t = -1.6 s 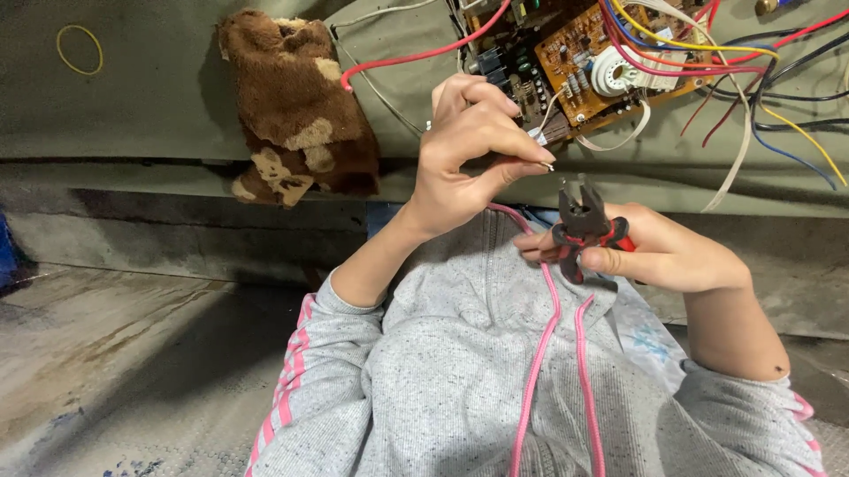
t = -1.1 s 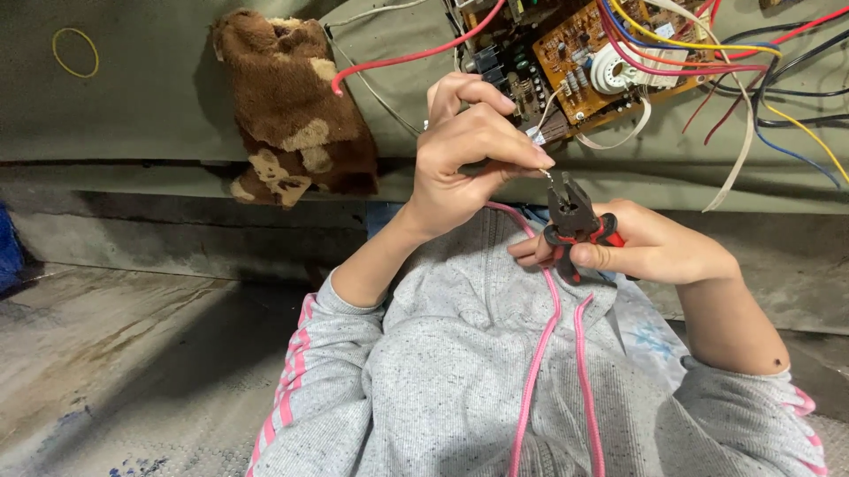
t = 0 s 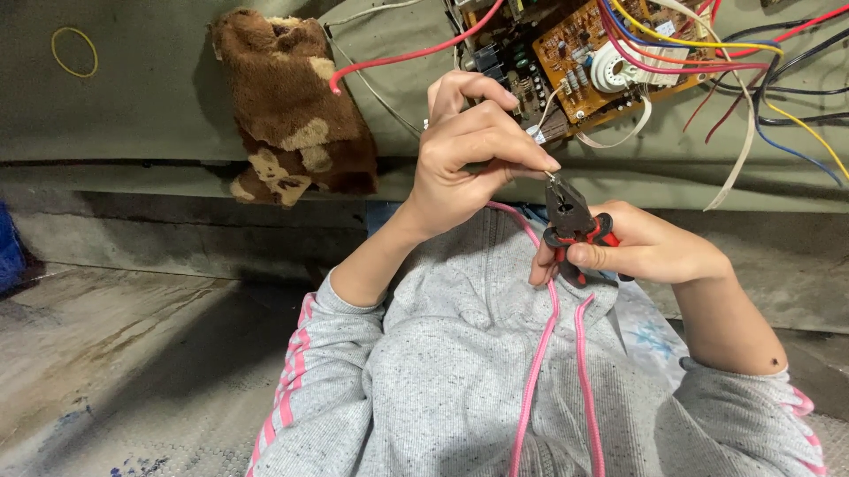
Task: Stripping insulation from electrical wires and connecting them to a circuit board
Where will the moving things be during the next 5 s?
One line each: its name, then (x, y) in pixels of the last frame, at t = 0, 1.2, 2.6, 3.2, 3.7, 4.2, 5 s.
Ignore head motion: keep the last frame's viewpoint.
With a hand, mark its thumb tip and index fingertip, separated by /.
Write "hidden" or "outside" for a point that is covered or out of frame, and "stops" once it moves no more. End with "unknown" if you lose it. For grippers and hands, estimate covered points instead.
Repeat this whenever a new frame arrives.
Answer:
red and black pliers: (574, 225) (589, 210) (564, 181) (561, 184) (585, 237) (585, 230) (581, 230)
short thin white wire: (549, 175) (553, 168) (511, 147) (516, 146) (537, 150) (544, 171) (541, 177)
left hand: (544, 171)/(546, 167) (541, 172)/(545, 165) (502, 116)/(512, 117) (512, 134)/(514, 112) (522, 165)/(526, 149) (527, 177)/(535, 164) (522, 175)/(536, 170)
right hand: (572, 257)/(551, 269) (573, 239)/(572, 230) (601, 174)/(571, 160) (580, 184)/(562, 168) (585, 269)/(540, 253) (589, 263)/(549, 263) (587, 266)/(554, 270)

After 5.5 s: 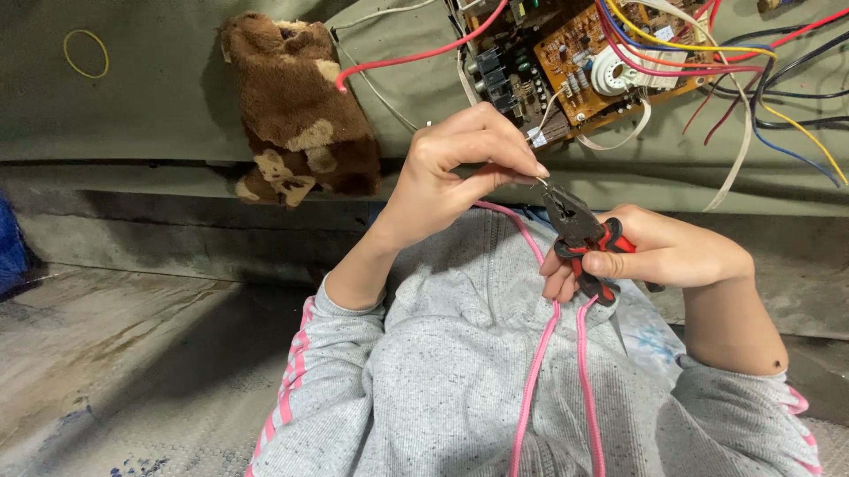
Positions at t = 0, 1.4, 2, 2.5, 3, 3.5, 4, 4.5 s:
red and black pliers: (581, 233) (588, 226) (583, 206) (572, 185) (570, 185) (573, 205) (599, 223) (593, 227)
short thin white wire: (541, 182) (542, 186) (530, 173) (507, 165) (507, 158) (506, 148) (546, 161) (552, 166)
left hand: (521, 178)/(535, 174) (527, 182)/(527, 176) (513, 185)/(519, 170) (488, 149)/(491, 135) (499, 154)/(500, 128) (507, 166)/(503, 134) (527, 176)/(533, 160) (531, 178)/(540, 166)
right hand: (587, 267)/(560, 280) (585, 256)/(584, 269) (602, 219)/(590, 188) (600, 189)/(584, 153) (597, 189)/(582, 155) (579, 231)/(552, 179) (597, 251)/(561, 252) (600, 265)/(554, 267)

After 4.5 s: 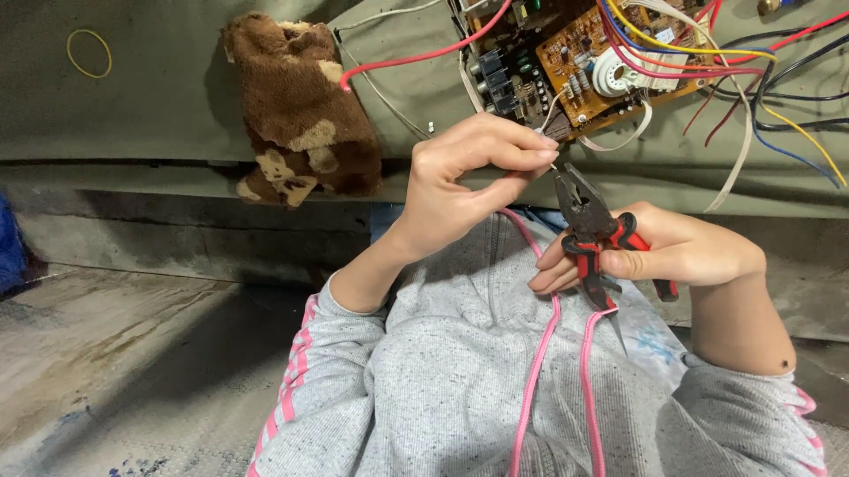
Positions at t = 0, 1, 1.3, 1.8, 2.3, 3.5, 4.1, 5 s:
red and black pliers: (594, 227) (591, 228) (591, 229) (593, 229) (594, 231) (590, 235) (592, 229) (583, 187)
short thin white wire: (553, 166) (553, 167) (551, 169) (551, 171) (546, 181) (542, 185) (543, 187) (526, 175)
left hand: (533, 177)/(541, 166) (523, 186)/(542, 168) (523, 186)/(539, 172) (520, 187)/(544, 172) (531, 188)/(541, 172) (525, 192)/(539, 174) (530, 193)/(537, 171) (512, 168)/(518, 157)
right hand: (601, 264)/(555, 267) (597, 264)/(556, 265) (599, 265)/(559, 274) (595, 262)/(583, 301) (594, 265)/(581, 288) (597, 269)/(570, 287) (589, 262)/(586, 284) (607, 198)/(593, 156)

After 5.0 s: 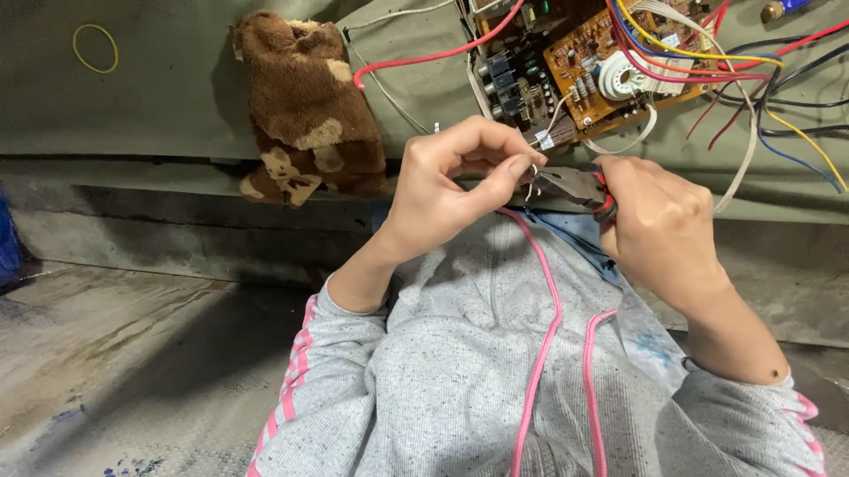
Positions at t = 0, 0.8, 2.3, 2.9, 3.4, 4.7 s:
red and black pliers: (590, 189) (593, 184) (592, 185) (604, 192) (770, 283) (639, 206)
short thin white wire: (533, 176) (529, 158) (517, 126) (524, 121) hidden hidden
left hand: (521, 169)/(527, 159) (502, 138)/(508, 132) (516, 146)/(513, 130) (516, 130)/(509, 128) (644, 182)/(669, 178) (577, 161)/(570, 162)
right hand: (614, 201)/(601, 159) (622, 193)/(607, 149) (573, 210)/(563, 191) (584, 221)/(570, 196) (747, 322)/(675, 296) (605, 225)/(599, 155)

